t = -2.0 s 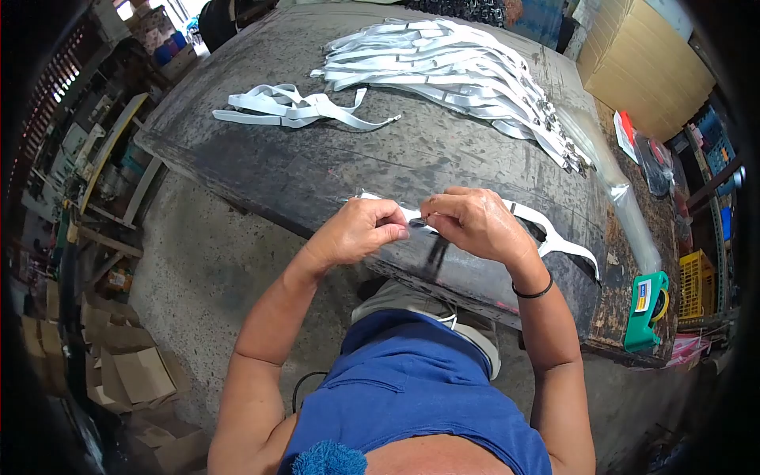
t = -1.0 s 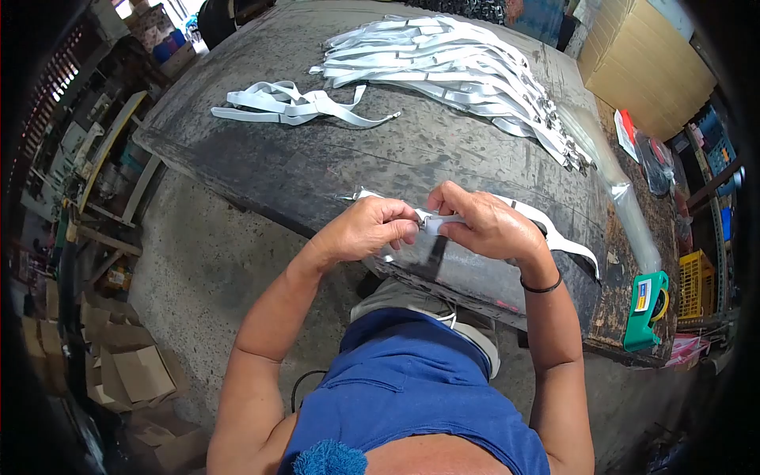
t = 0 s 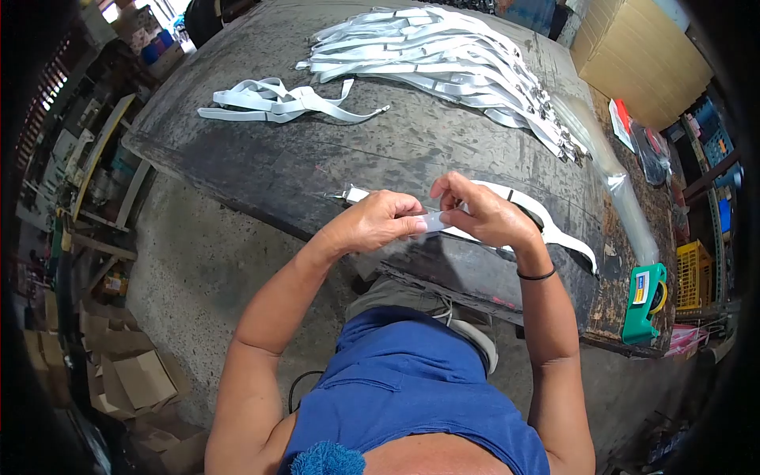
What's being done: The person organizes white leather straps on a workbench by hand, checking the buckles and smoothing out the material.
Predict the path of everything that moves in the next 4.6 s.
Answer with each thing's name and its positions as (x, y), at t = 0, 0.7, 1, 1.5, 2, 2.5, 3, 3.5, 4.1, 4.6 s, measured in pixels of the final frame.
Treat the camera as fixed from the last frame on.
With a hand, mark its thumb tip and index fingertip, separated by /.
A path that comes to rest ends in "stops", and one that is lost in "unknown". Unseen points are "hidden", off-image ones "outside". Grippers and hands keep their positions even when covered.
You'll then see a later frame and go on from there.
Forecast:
white Y-shaped suspenders: (475, 220) (471, 220) (473, 217) (469, 215) (464, 215) (465, 195) (495, 194) (496, 195) (499, 200) (510, 204)
clear plastic sleeve: (389, 241) (403, 232) (390, 229) (396, 221) (398, 220) (397, 190) (410, 156) (430, 155) (438, 162) (436, 162)
left hand: (423, 225)/(423, 224) (440, 216)/(435, 218) (441, 209)/(438, 212) (444, 205)/(439, 204) (452, 207)/(446, 199) (331, 217)/(340, 202) (365, 115)/(364, 85) (451, 166)/(440, 166) (473, 179)/(464, 178) (487, 191)/(477, 189)
right hand: (445, 217)/(437, 196) (448, 206)/(440, 183) (450, 202)/(442, 184) (467, 187)/(470, 181) (460, 197)/(465, 202) (488, 165)/(488, 175) (464, 159)/(467, 169) (494, 168)/(499, 159) (503, 192)/(507, 188) (517, 206)/(517, 203)

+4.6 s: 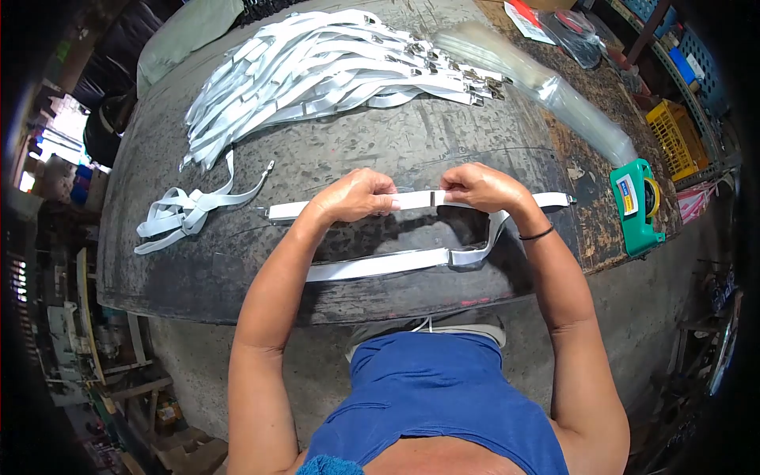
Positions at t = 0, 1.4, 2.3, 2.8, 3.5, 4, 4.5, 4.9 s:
white Y-shaped suspenders: (433, 202) (449, 209) (464, 214) (466, 213) (432, 206) (442, 230) (441, 239) (441, 239)
clear plastic sleeve: (332, 208) (359, 211) (372, 208) (375, 207) (376, 219) (377, 240) stops
left hand: (400, 205)/(391, 206) (455, 210)/(444, 211) (477, 218)/(466, 218) (486, 216)/(475, 216) (321, 219)/(297, 219) (297, 292)/(293, 284) outside outside
right hand: (442, 200)/(442, 194) (485, 208)/(489, 198) (500, 209)/(499, 207) (498, 207)/(498, 205) (508, 206)/(510, 205) (615, 227)/(612, 215) (622, 462)/(622, 456) unknown

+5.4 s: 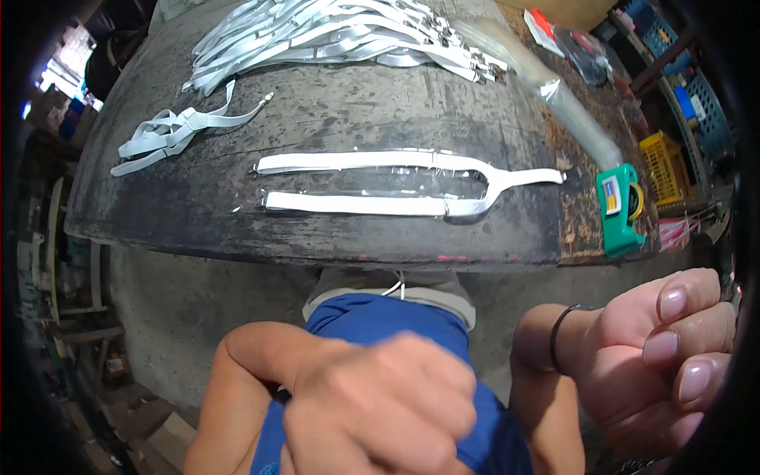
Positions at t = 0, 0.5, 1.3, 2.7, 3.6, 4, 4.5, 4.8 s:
white Y-shaped suspenders: (425, 180) (425, 180) (427, 173) (437, 153) (442, 159) (452, 161) (429, 171) (429, 171)

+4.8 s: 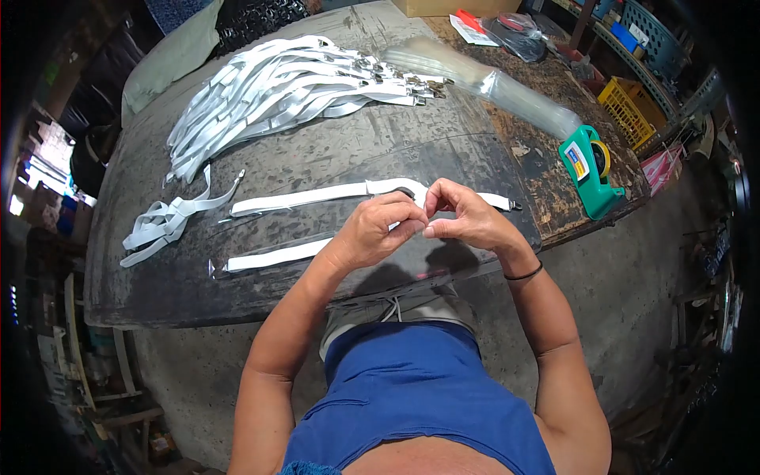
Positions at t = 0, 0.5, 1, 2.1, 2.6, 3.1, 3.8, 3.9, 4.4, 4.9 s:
white Y-shaped suspenders: (382, 202) (382, 202) (382, 202) (382, 202) (395, 192) (389, 188) (387, 192) (388, 194) (379, 200) (381, 201)
left hand: (417, 227)/(423, 222) (419, 249)/(425, 246) (406, 252)/(398, 254) (442, 313)/(439, 307) (414, 211)/(400, 215) (408, 207)/(406, 215) (411, 204)/(409, 216) (412, 209)/(405, 220) (360, 210)/(363, 189) (392, 196)/(391, 184)
right hand: (424, 235)/(429, 212) (428, 260)/(423, 236) (433, 234)/(435, 217) (455, 204)/(460, 202) (436, 198)/(442, 189) (432, 193)/(431, 190) (421, 206)/(425, 197) (419, 211)/(423, 201) (438, 197)/(430, 193) (431, 210)/(432, 204)

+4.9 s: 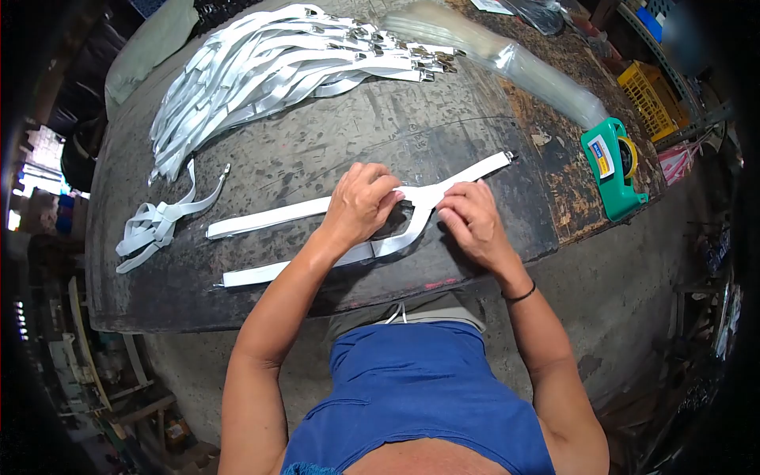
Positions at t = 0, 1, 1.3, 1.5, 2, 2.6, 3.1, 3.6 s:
white Y-shaped suspenders: (386, 208) (389, 191) (393, 190) (388, 188) (389, 191) (390, 194) (388, 200) (390, 206)
left hand: (397, 198)/(396, 184) (408, 206)/(409, 213) (412, 200)/(415, 209) (411, 196)/(414, 203) (417, 199)/(419, 207) (389, 194)/(382, 181) (395, 188)/(394, 167) (410, 197)/(406, 189)
right hand: (443, 215)/(444, 208) (438, 196)/(443, 188) (438, 200)/(442, 192) (436, 193)/(439, 180) (425, 204)/(429, 193) (425, 205)/(428, 201) (426, 204)/(428, 200) (431, 206)/(431, 202)

